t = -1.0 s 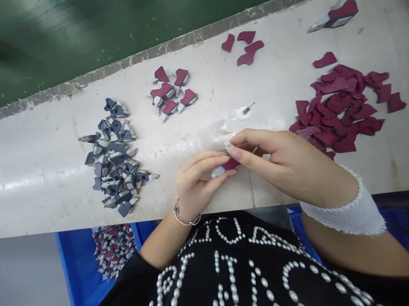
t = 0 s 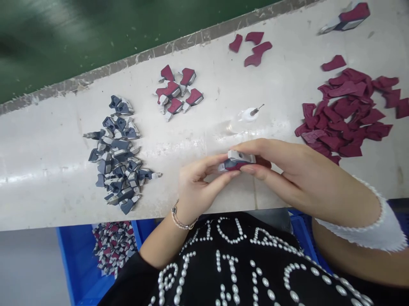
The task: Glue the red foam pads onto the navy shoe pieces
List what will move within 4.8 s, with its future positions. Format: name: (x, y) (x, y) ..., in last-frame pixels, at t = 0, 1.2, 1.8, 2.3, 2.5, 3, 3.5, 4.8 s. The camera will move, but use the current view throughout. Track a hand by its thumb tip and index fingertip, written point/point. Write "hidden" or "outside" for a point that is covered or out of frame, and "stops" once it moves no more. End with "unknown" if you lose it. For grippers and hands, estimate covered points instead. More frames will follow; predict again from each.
navy shoe piece with red pad: (236, 162) (242, 177) (244, 180) (230, 175) (231, 178) (183, 99) (189, 125) (189, 125)
clear glue bottle: (243, 119) (243, 119) (243, 119) (243, 119) (243, 119) (239, 124) (260, 121) (300, 93)
navy shoe piece: (148, 174) (148, 174) (148, 174) (148, 174) (148, 174) (148, 174) (153, 173) (222, 147)
left hand: (236, 177)/(231, 155) (251, 194)/(239, 183) (253, 199)/(248, 193) (251, 198)/(238, 186) (255, 203)/(237, 190) (191, 102)/(181, 91) (142, 182)/(157, 171) (235, 161)/(222, 140)
right hand: (243, 163)/(233, 163) (249, 180)/(233, 173) (246, 187)/(231, 183) (234, 184)/(225, 184) (233, 187)/(225, 189) (231, 133)/(231, 117) (259, 124)/(254, 113) (263, 141)/(259, 115)

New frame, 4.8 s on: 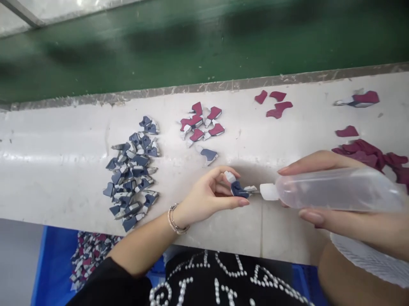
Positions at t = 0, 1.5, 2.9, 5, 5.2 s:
clear glue bottle: (336, 190) (293, 198) (304, 206) (340, 212) (343, 207)
navy shoe piece: (238, 187) (240, 189) (235, 183) (240, 197) (240, 200)
left hand: (252, 206)/(239, 179) (254, 209)/(242, 183) (244, 205)/(235, 174) (251, 221)/(243, 189) (254, 227)/(241, 192)
right hand: (287, 203)/(285, 178) (255, 200)/(270, 188) (258, 207)/(274, 199) (336, 228)/(315, 189) (342, 218)/(317, 175)

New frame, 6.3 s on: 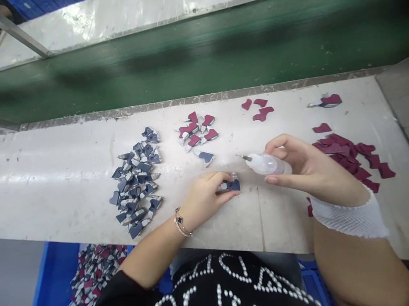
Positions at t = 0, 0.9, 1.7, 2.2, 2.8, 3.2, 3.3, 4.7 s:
clear glue bottle: (268, 165) (258, 171) (253, 156) stops
navy shoe piece: (231, 184) (231, 180) (225, 177) (231, 185) (241, 196) (244, 196) (244, 195) (238, 197)
red foam pad: hidden hidden hidden (319, 137) (267, 225) (252, 205) (249, 205) (242, 201)
left hand: (240, 194)/(232, 183) (221, 177)/(220, 175) (224, 187)/(228, 169) unknown
right hand: (259, 177)/(263, 159) (252, 178)/(246, 167) (266, 149)/(265, 136) (311, 138)/(313, 138) (275, 225)/(264, 217) (257, 208)/(260, 206) (254, 207)/(259, 204) (245, 199)/(252, 196)

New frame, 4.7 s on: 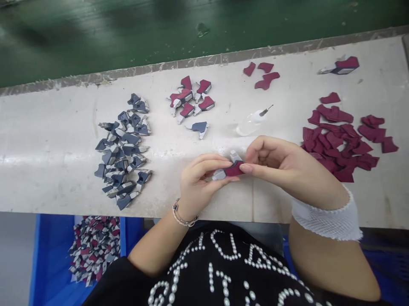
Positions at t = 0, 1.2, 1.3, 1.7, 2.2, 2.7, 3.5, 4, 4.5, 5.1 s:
clear glue bottle: (250, 123) (250, 123) (250, 123) (250, 123) (250, 123) (250, 123) (257, 130) (262, 131) (283, 137) (324, 149)
navy shoe piece: (230, 166) (234, 161) (236, 164) (238, 175) (241, 184) (230, 172) (200, 122) (189, 101) stops
red foam pad: (234, 170) (232, 168) (234, 171) (238, 181) hidden hidden (201, 118) (190, 98) stops
left hand: (240, 179)/(235, 165) (236, 178)/(231, 160) (239, 179)/(235, 164) (243, 188)/(233, 183) (253, 198)/(247, 194) (244, 186)/(234, 185) (196, 108)/(206, 119) (185, 111)/(174, 96) (150, 111)/(140, 100) (154, 108)/(147, 104)
right hand: (237, 166)/(245, 165) (238, 169)/(225, 161) (241, 170)/(225, 159) (242, 182)/(224, 173) (236, 187)/(234, 194) (234, 176)/(225, 174) (248, 132)/(250, 136) (258, 132)/(251, 132) unknown

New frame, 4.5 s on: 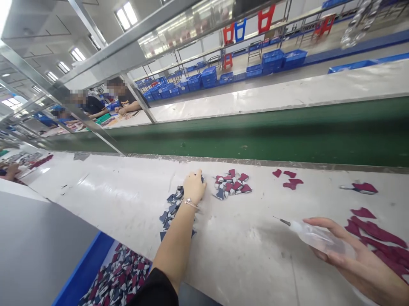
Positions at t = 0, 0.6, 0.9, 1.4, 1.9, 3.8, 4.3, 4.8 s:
clear glue bottle: (314, 236) (347, 258) (339, 255) outside hidden outside outside (331, 225)
navy shoe piece: (201, 179) (206, 179) (229, 201) outside outside outside outside (265, 221)
left hand: (206, 183)/(202, 174) (211, 182)/(207, 179) (241, 206)/(232, 201) outside outside outside outside (271, 240)/(267, 214)

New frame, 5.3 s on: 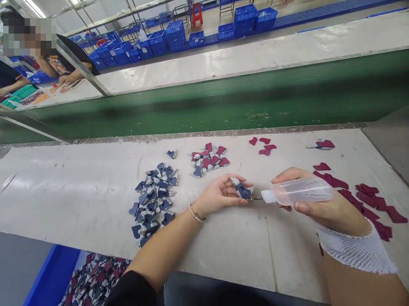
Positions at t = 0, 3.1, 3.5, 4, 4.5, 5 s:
clear glue bottle: (299, 192) (290, 224) hidden hidden hidden (299, 221)
navy shoe piece: (243, 190) (246, 215) (245, 215) (245, 215) (243, 215) (246, 221)
left hand: (249, 206)/(244, 184) (255, 237)/(248, 212) (257, 236)/(248, 212) (254, 232)/(245, 210) (253, 235)/(243, 210) (256, 245)/(246, 218)
right hand: (286, 203)/(274, 186) (259, 223)/(273, 220) unknown

